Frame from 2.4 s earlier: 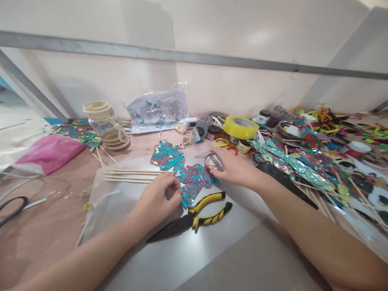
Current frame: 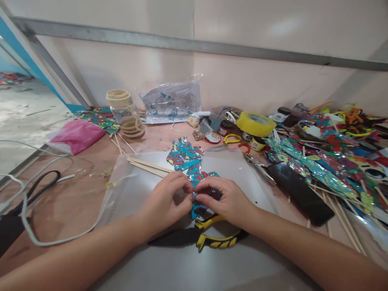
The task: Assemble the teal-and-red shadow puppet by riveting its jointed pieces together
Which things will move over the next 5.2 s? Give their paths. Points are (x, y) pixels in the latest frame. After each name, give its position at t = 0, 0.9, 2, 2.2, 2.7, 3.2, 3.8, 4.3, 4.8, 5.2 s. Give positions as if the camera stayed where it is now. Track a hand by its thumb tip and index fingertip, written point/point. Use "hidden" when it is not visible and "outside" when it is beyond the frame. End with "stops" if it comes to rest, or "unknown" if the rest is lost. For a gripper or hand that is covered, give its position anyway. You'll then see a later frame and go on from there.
teal-and-red puppet leg piece: (203, 184) (209, 188) (211, 188) (211, 188) (211, 189) (206, 189) (200, 181) (203, 181) (203, 196) (203, 195)
wooden skewer: (148, 170) (148, 170) (148, 170) (148, 170) (148, 170) (148, 170) (148, 170) (148, 170) (148, 170) (184, 186)
left hand: (188, 195)/(190, 198) (188, 195)/(190, 199) (188, 196)/(191, 198) (188, 196)/(191, 199) (189, 196)/(191, 200) (188, 194)/(190, 198) (189, 194)/(191, 197) (192, 195)/(193, 199) (167, 186)/(169, 180) (185, 179)/(187, 180)
right hand: (196, 196)/(194, 194) (228, 166)/(222, 158) (198, 127)/(199, 120) (200, 125)/(198, 119) (230, 135)/(228, 125) (212, 166)/(210, 169) (197, 196)/(196, 198) (201, 198)/(199, 203) (209, 182)/(208, 182) (210, 178)/(211, 180)

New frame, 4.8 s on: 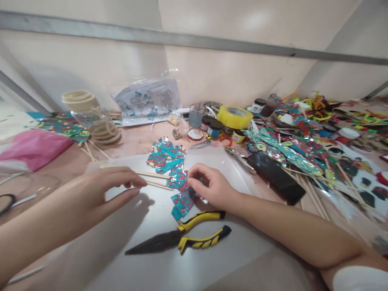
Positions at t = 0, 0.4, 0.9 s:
wooden skewer: (155, 184) (167, 189) (128, 176)
left hand: (143, 193)/(146, 186) (167, 182)/(169, 182) (157, 179)/(165, 179)

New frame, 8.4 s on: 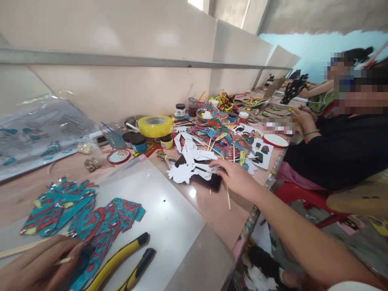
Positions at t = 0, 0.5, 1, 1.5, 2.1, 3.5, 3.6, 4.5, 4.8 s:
white-backed shadow puppet with sticks: (192, 160) (193, 155) (192, 153) (188, 155) (198, 151) (198, 148) (198, 147) (199, 150) (198, 147)
right hand: (217, 171)/(209, 167) (214, 164)/(209, 156) (212, 161)/(209, 151) (207, 163)/(205, 153) (213, 159)/(212, 153) (213, 159)/(212, 157) stops

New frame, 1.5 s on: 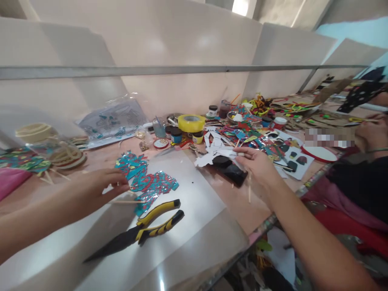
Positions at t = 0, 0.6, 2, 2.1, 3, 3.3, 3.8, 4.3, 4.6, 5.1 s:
teal-and-red puppet leg piece: (154, 187) (154, 187) (154, 187) (154, 187) (154, 187) (154, 187) (154, 187) (154, 187) (146, 188) (146, 183)
wooden skewer: (118, 202) (118, 202) (118, 202) (118, 202) (118, 202) (118, 202) (98, 202) (75, 203) (76, 194) (70, 197)
white-backed shadow puppet with sticks: (216, 151) (226, 148) (227, 146) (227, 145) (227, 148) (227, 145) (225, 158) stops
left hand: (130, 186)/(129, 187) (235, 154)/(235, 152) (236, 158)/(232, 155) (235, 158)/(233, 155) (238, 159)/(235, 158) (241, 157)/(235, 158) (193, 161)/(196, 164) (141, 203)/(145, 201) (140, 193)/(143, 193) (139, 195)/(144, 189)
right hand: (234, 158)/(234, 150) (241, 156)/(241, 151) (241, 155)/(240, 154) (242, 155)/(241, 154) (241, 155)/(239, 154) (242, 154)/(241, 155) (253, 151)/(253, 149) (158, 180)/(153, 181) (147, 188)/(145, 188) (151, 190)/(148, 192)

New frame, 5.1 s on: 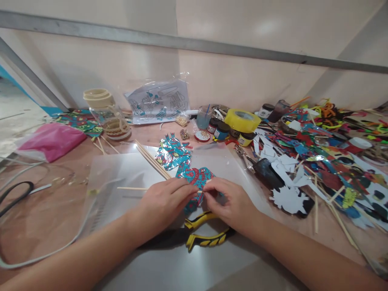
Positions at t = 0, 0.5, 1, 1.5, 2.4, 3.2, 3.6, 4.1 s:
wooden skewer: (141, 189) (141, 191) (130, 189) (136, 183) (142, 180) (140, 182) (136, 183) (130, 183)
left hand: (191, 196)/(197, 191) (190, 204)/(197, 197) (183, 183)/(187, 178) (185, 184)/(188, 180) (186, 184)/(190, 179) (189, 186)/(190, 184) (187, 185)/(187, 185) (182, 178)/(185, 178)
right hand: (206, 195)/(202, 196) (205, 200)/(203, 202) (257, 172)/(252, 175) (203, 138)/(205, 137) (204, 128)/(204, 128) (193, 185)/(194, 187) (195, 193)/(189, 197) (190, 127)/(200, 137)

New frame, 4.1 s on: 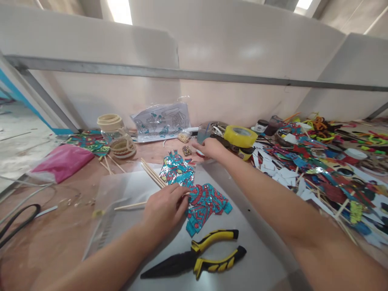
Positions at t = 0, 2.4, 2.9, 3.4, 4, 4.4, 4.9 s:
wooden skewer: (141, 205) (154, 203) (154, 202) (152, 202) (163, 207) stops
left hand: (187, 196)/(189, 195) (192, 209)/(191, 211) (191, 209)/(191, 209) (193, 207)/(194, 206) (197, 208)/(196, 205) (195, 209)/(196, 207) (197, 213)/(199, 206)

